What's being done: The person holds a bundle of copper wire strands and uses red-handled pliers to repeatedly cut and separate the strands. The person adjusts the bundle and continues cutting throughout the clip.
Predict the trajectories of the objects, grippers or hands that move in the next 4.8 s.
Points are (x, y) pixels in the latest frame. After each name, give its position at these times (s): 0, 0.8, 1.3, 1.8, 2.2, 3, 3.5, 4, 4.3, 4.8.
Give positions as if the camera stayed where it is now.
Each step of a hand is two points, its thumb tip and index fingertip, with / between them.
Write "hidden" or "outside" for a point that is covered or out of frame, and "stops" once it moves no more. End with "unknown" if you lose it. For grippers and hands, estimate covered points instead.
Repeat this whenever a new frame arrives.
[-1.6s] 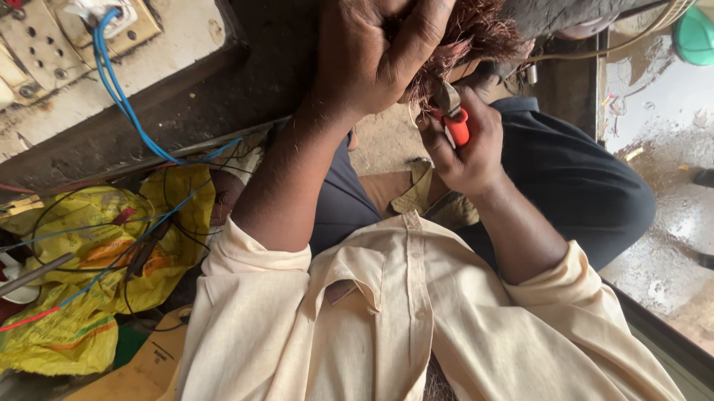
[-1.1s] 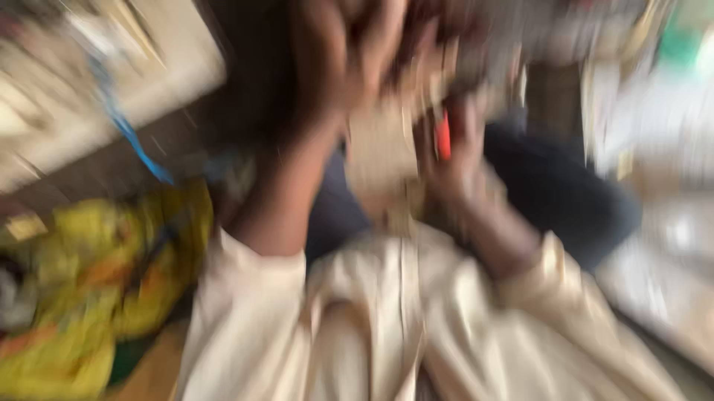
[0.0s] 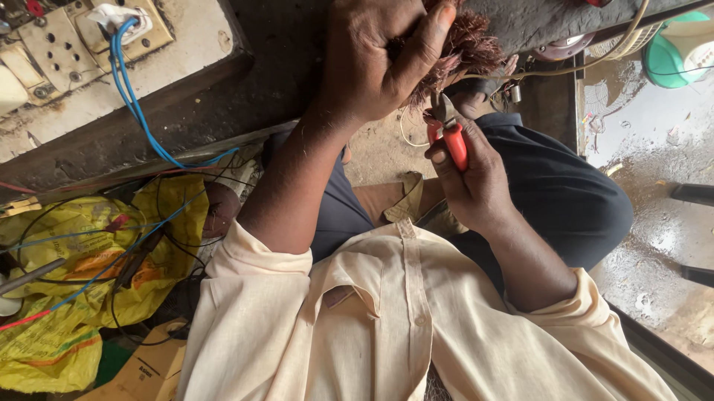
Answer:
copper wire bundle: (448, 50) (456, 55) (452, 56) (450, 31) (448, 7) (432, 35) (436, 37) (443, 38) (444, 39) (445, 60)
red-handled cutting pliers: (446, 128) (454, 122) (441, 114) (408, 142) (437, 131) (429, 127) (429, 118) (444, 126) (430, 135) (483, 127)
left hand: (446, 6)/(418, 47) (453, 23)/(415, 62) (451, 1)/(406, 39) unknown
right hand: (432, 150)/(439, 113) (430, 124)/(437, 110) (421, 108)/(430, 93) (392, 101)/(402, 88) (419, 165)/(417, 149) (418, 153)/(416, 127) (424, 143)/(412, 125) (446, 149)/(423, 126) (452, 149)/(404, 143) (503, 147)/(450, 148)

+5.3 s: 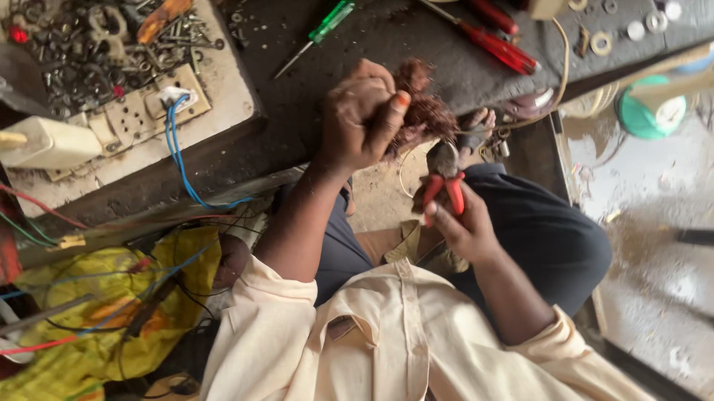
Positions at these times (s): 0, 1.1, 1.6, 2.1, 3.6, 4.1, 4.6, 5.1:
copper wire bundle: (417, 109) (413, 97) (420, 97) (426, 105) (399, 106) (412, 93) (429, 105) (429, 108)
red-handled cutting pliers: (444, 180) (432, 143) (467, 116) (501, 133) (472, 175) (449, 213) (452, 186) (453, 180)
left hand: (400, 92)/(376, 121) (404, 93)/(383, 118) (418, 103)/(396, 106) (423, 105)/(401, 108) (388, 87)/(374, 98) (410, 96)/(389, 110) (434, 120)/(412, 123) (436, 122)/(416, 123)
right hand: (431, 206)/(423, 191) (422, 131)/(450, 103) (451, 114)/(486, 81) (479, 148)/(493, 127) (457, 200)/(459, 180) (454, 248)/(445, 219) (474, 224)/(455, 204) (475, 210)/(460, 184)

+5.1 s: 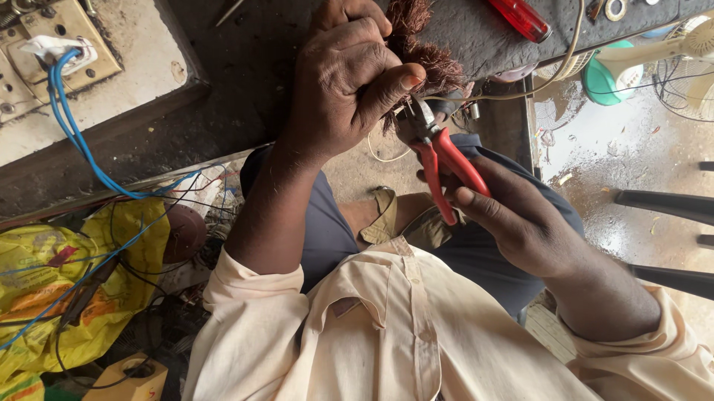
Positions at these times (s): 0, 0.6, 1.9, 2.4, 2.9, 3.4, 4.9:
copper wire bundle: (417, 60) (418, 67) (418, 81) (419, 79) (427, 81) (418, 87) (432, 88)
red-handled cutting pliers: (438, 154) (449, 150) (445, 157) (424, 153) (422, 151) (413, 145) (429, 160)
left hand: (427, 82)/(397, 81) (433, 110)/(402, 88) (423, 111)/(395, 92) (425, 105)/(385, 97) (423, 92)/(385, 94) (422, 74)/(381, 90) (431, 89)/(384, 100)
right hand: (466, 193)/(446, 157) (498, 190)/(459, 163) (488, 188)/(446, 172) (429, 186)/(411, 155) (407, 176)/(400, 149) (392, 149)/(393, 137) (437, 199)/(426, 193)

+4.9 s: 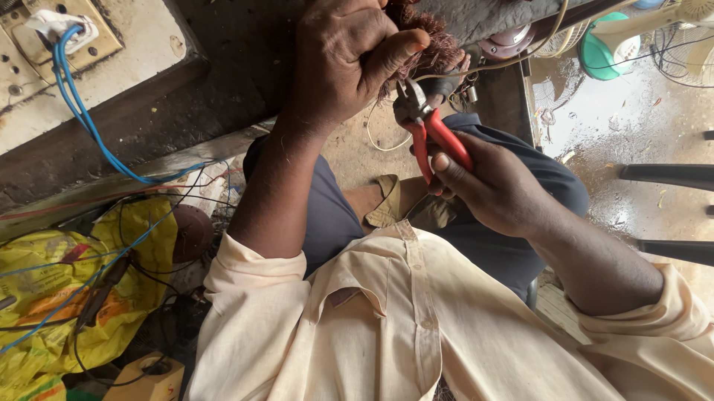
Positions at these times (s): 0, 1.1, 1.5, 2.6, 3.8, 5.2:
copper wire bundle: (426, 42) (422, 51) (420, 52) hidden (404, 19) (406, 31)
red-handled cutting pliers: (427, 126) (444, 119) (441, 123) (401, 117) (415, 104) (404, 95)
left hand: (425, 41)/(379, 60) (424, 51)/(389, 65) (419, 47)/(399, 63) unknown
right hand: (437, 162)/(426, 161) (459, 144)/(448, 154) (453, 146)/(433, 154) (381, 110)/(384, 91) (410, 137)/(400, 109) (380, 95)/(381, 84)

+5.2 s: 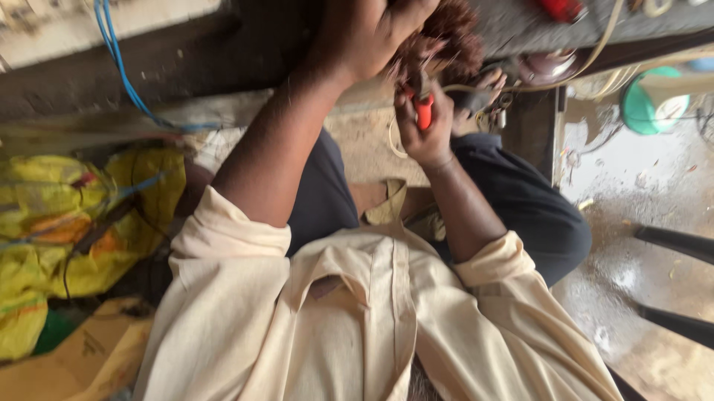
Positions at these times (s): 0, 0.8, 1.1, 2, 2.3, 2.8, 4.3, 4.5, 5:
copper wire bundle: (435, 39) (427, 13) (424, 19) (421, 35) (423, 32) hidden (442, 33) stops
red-handled cutting pliers: (423, 104) (423, 96) (423, 95) (421, 112) (422, 110) (410, 99) (433, 117) (438, 114) (437, 113)
left hand: outside/(420, 12) outside/(406, 2) outside/(398, 8) outside/(389, 18) outside/(395, 15) unknown
right hand: (399, 100)/(403, 89) (405, 116)/(411, 100) (407, 111)/(412, 95) (402, 124)/(409, 105) (398, 119)/(404, 105) (385, 109)/(389, 108) (418, 146)/(421, 118) (422, 143)/(425, 123) (419, 135)/(428, 112)

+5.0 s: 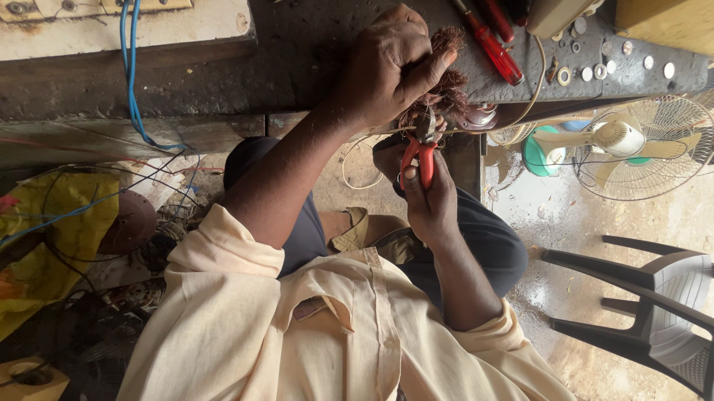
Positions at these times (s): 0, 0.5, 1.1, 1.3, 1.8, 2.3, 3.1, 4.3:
copper wire bundle: (442, 85) (440, 87) (438, 87) (444, 88) (454, 79) (436, 77) (428, 53) (424, 61)
red-handled cutting pliers: (422, 149) (416, 146) (408, 142) (408, 144) (404, 151) (490, 187) (481, 88) (470, 37)
left hand: (451, 60)/(409, 77) (449, 61)/(406, 77) (444, 56)/(411, 75) (451, 55)/(415, 74) (453, 49)/(423, 66) (436, 37)/(411, 65) (426, 12)/(402, 49) (439, 28)/(408, 53)
right hand: (407, 167)/(412, 149) (401, 155)/(395, 151) (383, 145)/(379, 143) (378, 147)/(376, 143) (401, 192)/(378, 180) (458, 206)/(449, 188) (468, 120)/(503, 79) (432, 99)/(437, 87)

